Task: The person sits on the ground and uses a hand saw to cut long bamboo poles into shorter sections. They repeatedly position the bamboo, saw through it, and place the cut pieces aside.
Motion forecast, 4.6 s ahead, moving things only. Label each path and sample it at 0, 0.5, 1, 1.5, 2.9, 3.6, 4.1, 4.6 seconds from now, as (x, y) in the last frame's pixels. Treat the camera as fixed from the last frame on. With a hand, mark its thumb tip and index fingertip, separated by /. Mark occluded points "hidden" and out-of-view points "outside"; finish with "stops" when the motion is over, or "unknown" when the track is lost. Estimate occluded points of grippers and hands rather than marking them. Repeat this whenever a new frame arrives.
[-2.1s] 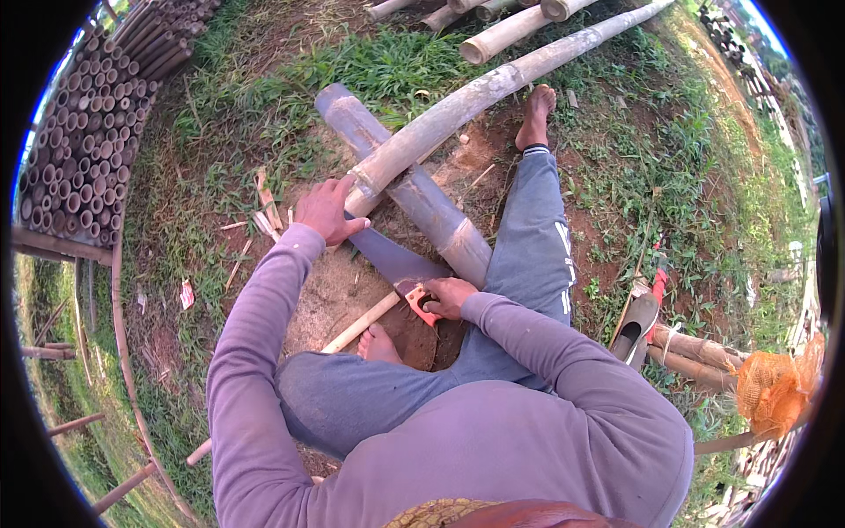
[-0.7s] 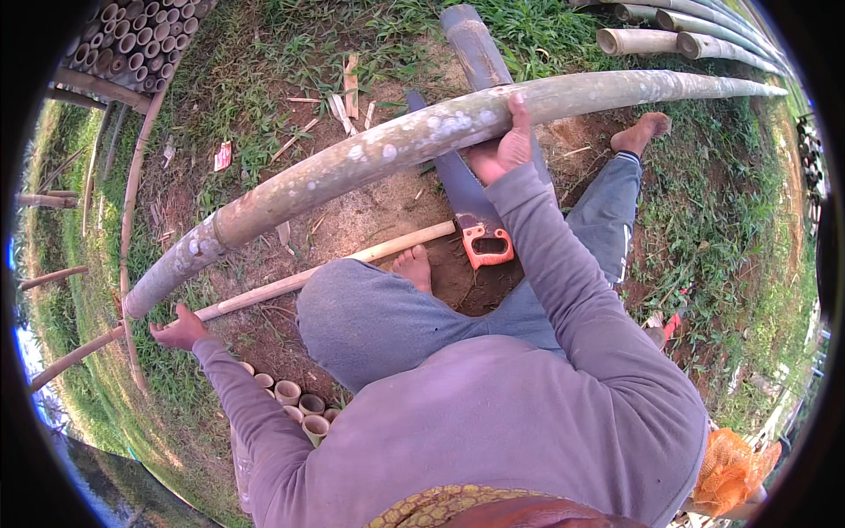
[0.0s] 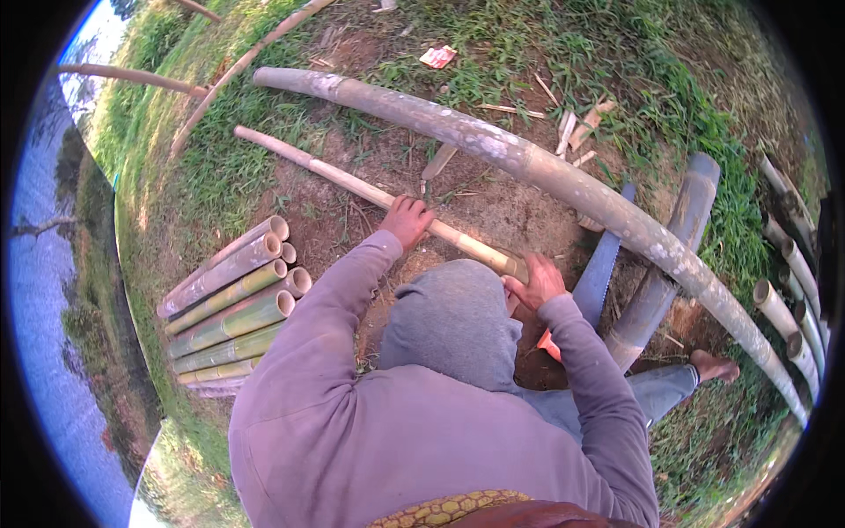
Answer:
hand saw with orange handle: (591, 288) (591, 288) (591, 288) (591, 288) (587, 289) (631, 413) (661, 324) (656, 308)
long mottled bamboo pole: (594, 201) (594, 201) (594, 201) (594, 201) (676, 255) stops
thin split bamboo strip: (389, 202) (408, 153) (408, 126) (409, 128) (520, 153) (527, 152) stops
left hand: (421, 238)/(428, 215) (457, 198)/(469, 180) (439, 164)/(450, 141) (441, 158)/(451, 135) (596, 218)/(609, 188) (611, 208)/(619, 188) stops
right hand: (502, 279)/(521, 248) (573, 276)/(579, 242) (557, 227)/(559, 197) (560, 217)/(562, 187) (544, 327)/(559, 317) (600, 461)/(612, 454) (620, 368)/(635, 363) (617, 355)/(628, 352)

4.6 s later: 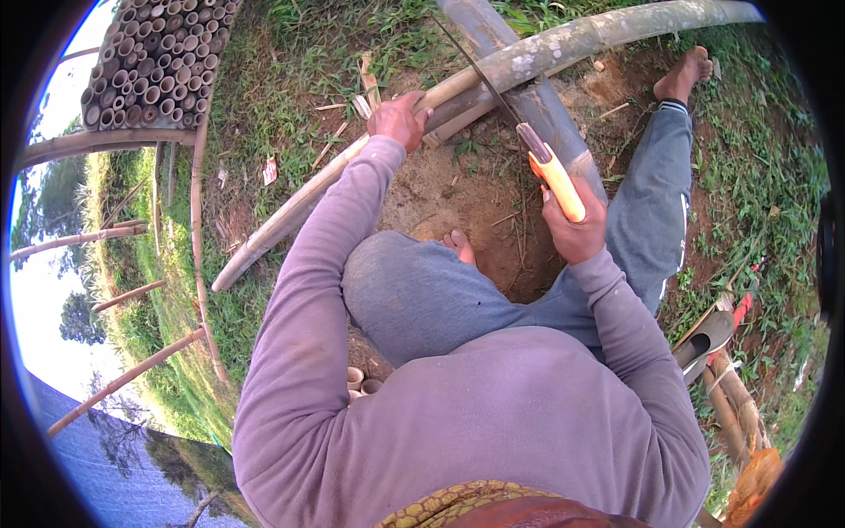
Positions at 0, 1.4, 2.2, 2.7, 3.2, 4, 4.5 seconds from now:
hand saw with orange handle: (520, 125) (513, 122) (548, 180) (559, 187) (556, 184) (477, 72) (504, 103)
long mottled bamboo pole: (502, 70) (490, 78) (477, 86) stops
thin split bamboo strip: (343, 161) (355, 253) stops
left hand: (429, 112)/(419, 96) (364, 181)/(349, 145) (363, 182)/(349, 149) stops
right hand: (546, 195)/(552, 182) (538, 180)/(552, 148) (559, 246)/(578, 206) (574, 260)/(589, 221) (570, 251)/(584, 214) (522, 116)/(529, 97) (538, 156)/(548, 132)

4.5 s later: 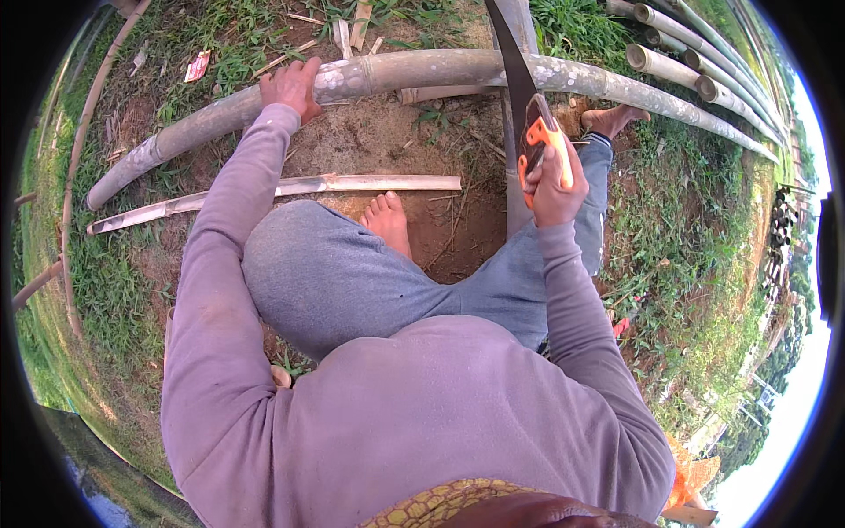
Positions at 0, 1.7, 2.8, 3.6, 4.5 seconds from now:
hand saw with orange handle: (526, 99) (532, 132) (529, 154) (516, 70) (514, 53)
left hand: (313, 113)/(314, 72) (312, 111)/(309, 72) (308, 107)/(306, 69) (317, 106)/(315, 68) (330, 108)/(326, 69)
right hand: (542, 156)/(549, 141) (548, 165)/(549, 167) (541, 220)/(543, 215) (536, 125)/(535, 128) (531, 87)/(542, 77)

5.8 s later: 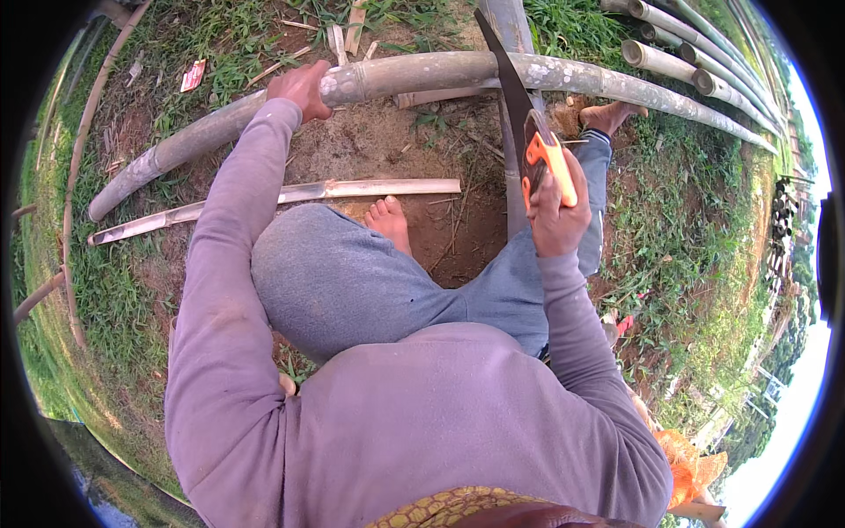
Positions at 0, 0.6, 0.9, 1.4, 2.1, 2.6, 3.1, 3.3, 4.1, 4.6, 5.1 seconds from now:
hand saw with orange handle: (523, 116) (533, 169) (515, 53) (518, 61) (514, 81) (514, 61) (511, 54) (527, 163) (514, 57) (513, 79) (515, 111)
right hand: (547, 175)/(560, 153) (552, 234)/(567, 206) (531, 97)/(541, 85) (536, 106)/(547, 92) (533, 124)/(544, 109) (526, 98)/(537, 87) (525, 91)/(534, 81) (544, 216)/(556, 192) (529, 95)/(539, 85) (530, 114)/(538, 103) (534, 157)/(538, 161)

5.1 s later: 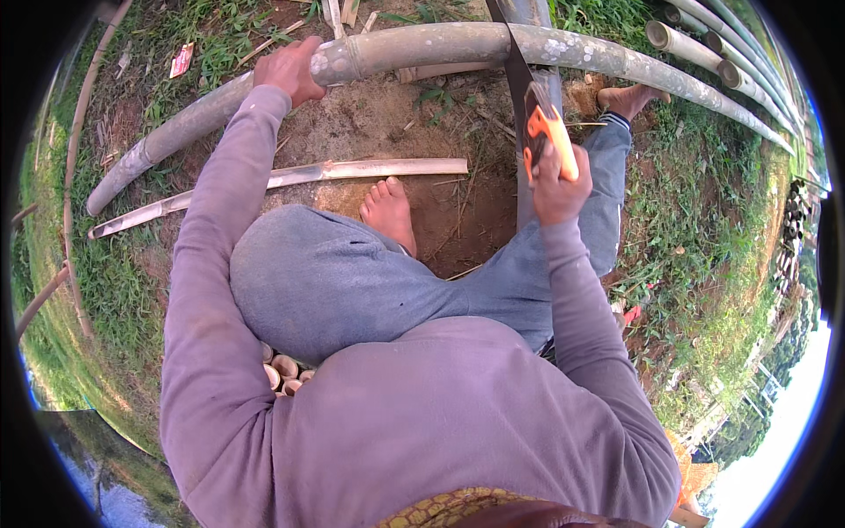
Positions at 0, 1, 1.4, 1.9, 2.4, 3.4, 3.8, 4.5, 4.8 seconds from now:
hand saw with orange handle: (527, 90) (530, 150) (532, 151) (526, 134) (526, 117) (514, 87) (512, 106) (505, 103) (505, 100)
long mottled bamboo pole: (486, 41) (485, 40) (488, 42) (496, 44) (502, 43) (500, 49) (518, 63) (533, 61) (536, 67)
left hand: (321, 88)/(319, 47) (309, 96)/(310, 48) (310, 92)/(310, 48) (310, 92)/(312, 46) (313, 92)/(313, 47) (369, 89)/(361, 33) (386, 95)/(391, 48) stops
right hand: (546, 141)/(550, 145) (543, 195)/(542, 195) (547, 204)/(548, 200) (539, 193)/(542, 193) (537, 175)/(538, 175) (521, 150)/(521, 149) (521, 172)/(527, 170) (526, 176)/(533, 181) (526, 170)/(535, 175)

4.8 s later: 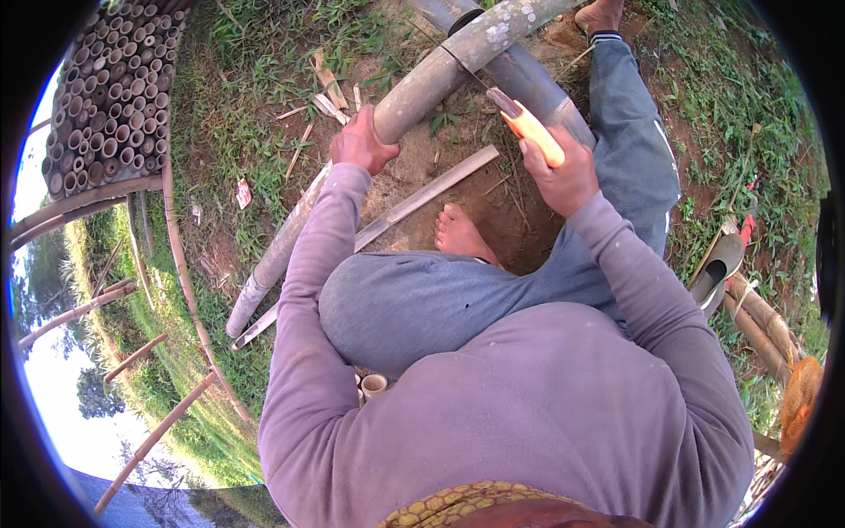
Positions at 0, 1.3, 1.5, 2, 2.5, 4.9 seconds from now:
hand saw with orange handle: (490, 90) (490, 132) (498, 142) stops
long mottled bamboo pole: (452, 59) outside stops
short mottled bamboo section: hidden (339, 184) (328, 228) (340, 270) (338, 321) hidden
left hand: (394, 147)/(371, 115) (383, 177)/(362, 136) (391, 201)/(376, 155) (301, 283)/(315, 275) (309, 346)/(325, 344) unknown
right hand: (523, 144)/(538, 142) (518, 207)/(528, 172) (486, 137)/(490, 110) (508, 149)/(502, 148) (420, 106)/(420, 123) unknown

